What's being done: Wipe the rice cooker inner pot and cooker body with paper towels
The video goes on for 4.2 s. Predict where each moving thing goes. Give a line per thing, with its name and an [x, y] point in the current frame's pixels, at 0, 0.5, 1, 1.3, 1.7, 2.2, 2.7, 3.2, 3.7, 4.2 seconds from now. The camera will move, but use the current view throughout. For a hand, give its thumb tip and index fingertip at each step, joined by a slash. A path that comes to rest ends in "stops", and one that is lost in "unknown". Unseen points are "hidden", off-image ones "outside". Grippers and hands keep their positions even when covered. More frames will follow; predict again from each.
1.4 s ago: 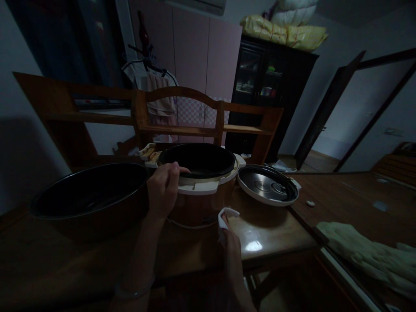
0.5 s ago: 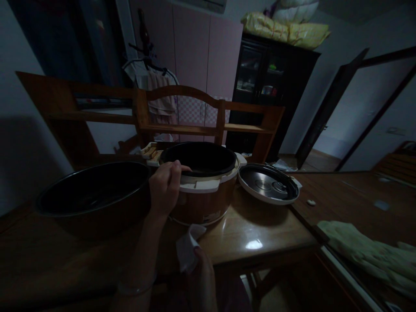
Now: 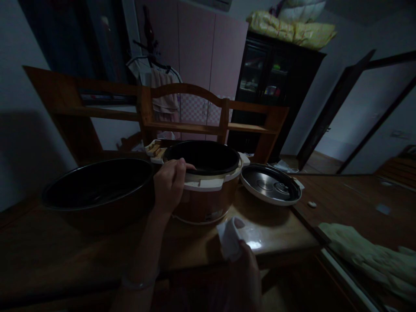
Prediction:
white paper towel: [233, 217] [238, 214] [225, 210] [222, 213] [218, 215] [218, 220] [234, 207] [220, 211] [223, 216] [226, 207]

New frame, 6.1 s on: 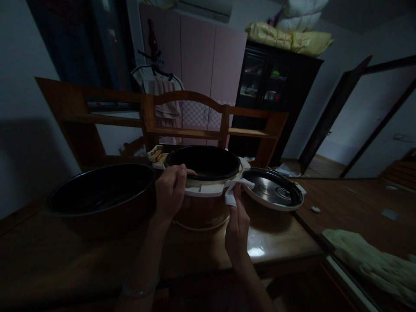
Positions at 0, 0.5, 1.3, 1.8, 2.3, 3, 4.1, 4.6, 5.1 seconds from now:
white paper towel: [235, 190] [222, 206] [190, 214] [192, 216] [187, 215] [187, 213] [184, 227] [199, 233] [216, 232]
right hand: [234, 204]/[238, 185] [216, 227]/[219, 205] [194, 239]/[189, 213] [199, 242]/[194, 214] [193, 236]/[189, 208] [194, 237]/[189, 207] [197, 254]/[185, 226] [211, 257]/[198, 233] [225, 252]/[217, 228]

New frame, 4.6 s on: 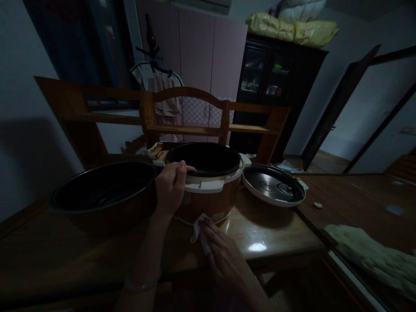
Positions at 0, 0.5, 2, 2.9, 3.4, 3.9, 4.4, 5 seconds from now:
white paper towel: [200, 229] [217, 227] [220, 225] [231, 221] [229, 217] [224, 220] [220, 226] [261, 216]
brown rice cooker body with white rim: [203, 184] [203, 185] [203, 183] [204, 183] [203, 183] [204, 184] [204, 184] [215, 186]
left hand: [184, 164]/[196, 169] [184, 165]/[197, 169] [184, 164]/[196, 171] [184, 164]/[196, 171] [184, 164]/[196, 171] [184, 164]/[196, 171] [184, 164]/[196, 170] [196, 201]/[206, 177]
right hand: [212, 252]/[199, 228] [226, 247]/[218, 224] [225, 247]/[218, 225] [235, 240]/[229, 220] [232, 233]/[229, 214] [227, 237]/[224, 218] [226, 242]/[222, 223] [272, 217]/[261, 215]

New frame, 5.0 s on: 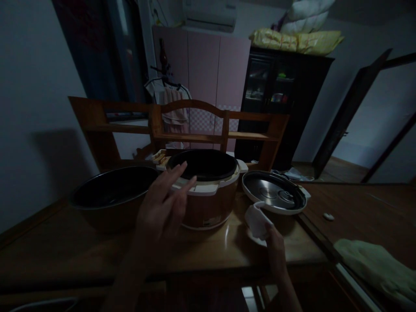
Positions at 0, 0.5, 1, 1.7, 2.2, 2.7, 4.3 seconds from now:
white paper towel: [257, 222] [257, 223] [256, 224] [256, 224] [257, 225] [233, 239] [247, 202]
brown rice cooker body with white rim: [202, 189] [202, 189] [202, 189] [207, 192] [202, 203] [202, 203] [205, 186]
right hand: [267, 223]/[257, 221] [268, 224]/[259, 218] [267, 223]/[258, 216] [267, 224]/[256, 220] [269, 224]/[258, 224] [231, 250]/[224, 241] [249, 213]/[242, 203]

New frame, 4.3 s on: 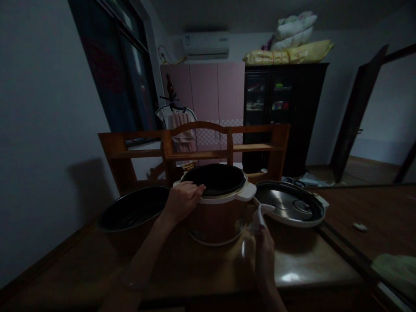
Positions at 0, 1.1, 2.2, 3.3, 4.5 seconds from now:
white paper towel: [259, 217] [224, 218] [232, 220] [225, 222] [231, 215]
brown rice cooker body with white rim: [214, 203] [200, 197] [208, 205] stops
left hand: [202, 189]/[206, 192] [178, 188]/[198, 187] [182, 188]/[199, 189] stops
right hand: [261, 228]/[254, 218] [206, 231]/[220, 214] [229, 240]/[228, 218] [224, 245]/[219, 221] [219, 234]/[230, 213]

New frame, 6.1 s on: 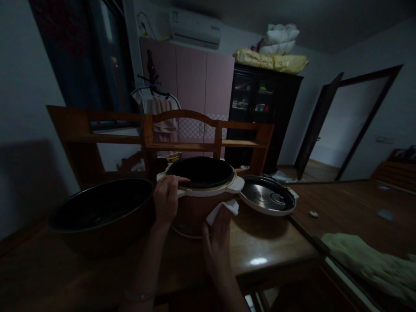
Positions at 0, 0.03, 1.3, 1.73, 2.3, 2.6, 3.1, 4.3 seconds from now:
white paper towel: [222, 211] [225, 209] [215, 215] [205, 209] [213, 206] [201, 209] [215, 215] [226, 213]
right hand: [208, 226]/[224, 209] [210, 224]/[227, 207] [195, 236]/[210, 216] [187, 234]/[197, 213] [194, 229]/[207, 208] [185, 237]/[193, 215] [198, 239]/[210, 217] [213, 222]/[229, 209]

